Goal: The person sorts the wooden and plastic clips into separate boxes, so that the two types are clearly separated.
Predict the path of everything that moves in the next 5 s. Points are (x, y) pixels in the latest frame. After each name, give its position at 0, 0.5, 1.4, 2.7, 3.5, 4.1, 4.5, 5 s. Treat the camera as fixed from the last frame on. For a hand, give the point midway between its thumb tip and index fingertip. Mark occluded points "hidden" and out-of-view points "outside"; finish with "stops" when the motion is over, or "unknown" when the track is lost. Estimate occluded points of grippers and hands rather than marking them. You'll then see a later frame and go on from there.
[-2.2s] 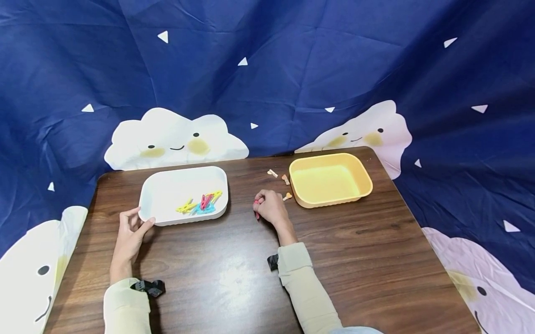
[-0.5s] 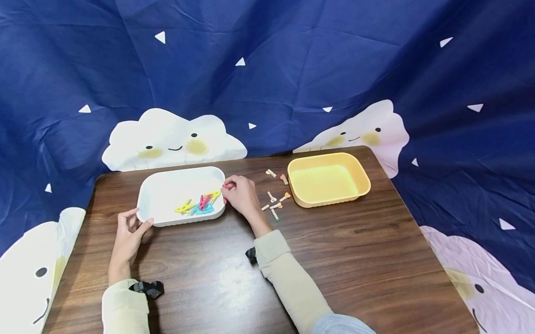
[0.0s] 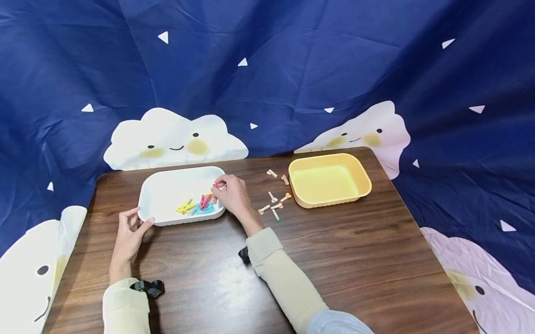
red plastic clip: (217, 190) (206, 194) (191, 202) (195, 196) stops
left hand: (153, 214) (153, 213) (153, 214) (184, 203) (221, 201) (233, 197) (237, 198) (249, 199)
right hand: (220, 186) (211, 190) (200, 195) (240, 178) (276, 168) (310, 161) (332, 162) (362, 167)

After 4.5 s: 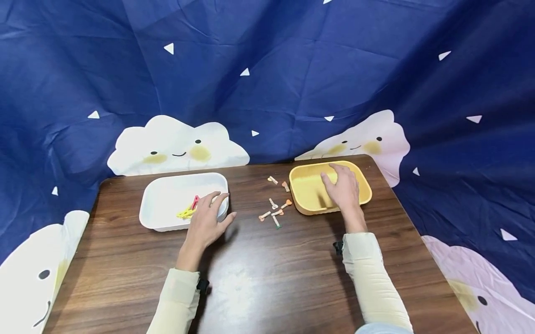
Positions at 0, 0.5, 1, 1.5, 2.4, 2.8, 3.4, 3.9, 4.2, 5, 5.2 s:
wooden clip with peach decoration: (264, 215) (264, 215) (264, 215) (264, 215) (264, 215) (264, 215) (264, 213) (264, 213) (263, 210) (269, 207) (273, 202)
left hand: (238, 204) (249, 205) (256, 202) (264, 205) (271, 212) (271, 213) (270, 216) (271, 214) (272, 212) (277, 207) (281, 204)
right hand: (332, 168) (362, 173) (370, 182) (371, 182) (373, 187) (371, 191) stops

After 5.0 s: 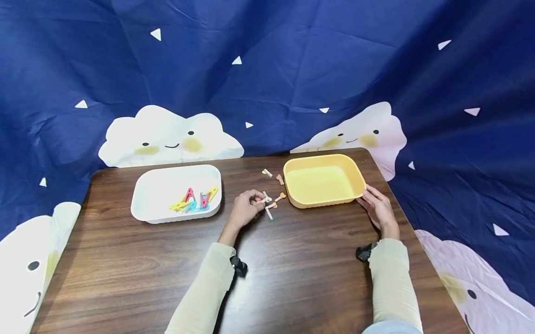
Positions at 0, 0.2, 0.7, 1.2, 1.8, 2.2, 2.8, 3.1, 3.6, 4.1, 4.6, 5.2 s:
wooden clip with peach decoration: (262, 200) (266, 196) (278, 190) (288, 188) (293, 189) (304, 194) stops
left hand: (271, 201) (275, 198) (284, 192) (295, 189) (300, 189) (296, 188) (280, 188) (277, 192) stops

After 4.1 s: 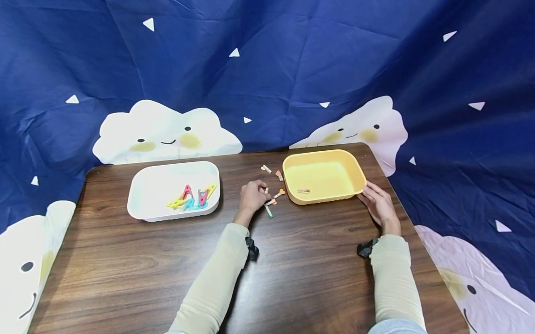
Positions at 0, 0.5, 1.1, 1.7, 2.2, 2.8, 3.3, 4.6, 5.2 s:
wooden clip with white decoration: (267, 190) (265, 189) (267, 186) (273, 181) (282, 180) (291, 181) (297, 192) stops
left hand: (275, 192) (273, 191) (275, 188) (282, 182) (291, 181) (299, 182) (298, 183) (290, 188) (288, 192)

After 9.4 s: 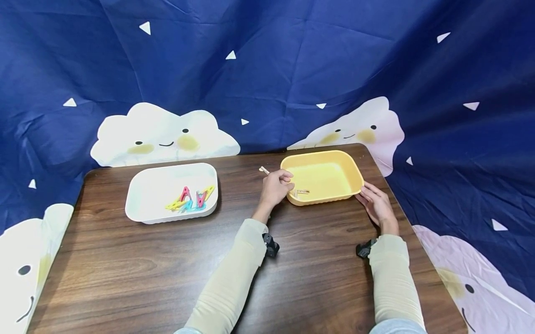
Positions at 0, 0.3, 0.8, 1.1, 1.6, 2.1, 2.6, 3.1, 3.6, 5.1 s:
wooden clip with pink decoration: (270, 204) (270, 204) (270, 204) (270, 204) (270, 203) (271, 203) (269, 198) (270, 193) (272, 190) (282, 181)
left hand: (299, 181) (299, 184) (282, 184) (278, 192) (278, 200) (278, 204) (278, 199) (279, 194) (281, 191) (291, 181)

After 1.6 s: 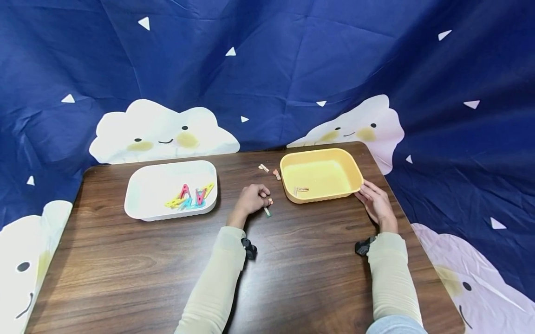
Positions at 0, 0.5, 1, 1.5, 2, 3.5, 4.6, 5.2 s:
wooden clip with pink decoration: (269, 201) (270, 201) (269, 196) (269, 191) (271, 188) (281, 179) (286, 180) (293, 190)
left hand: (277, 198) (278, 202) (278, 197) (278, 192) (280, 189) (290, 179) (294, 180) (296, 179)

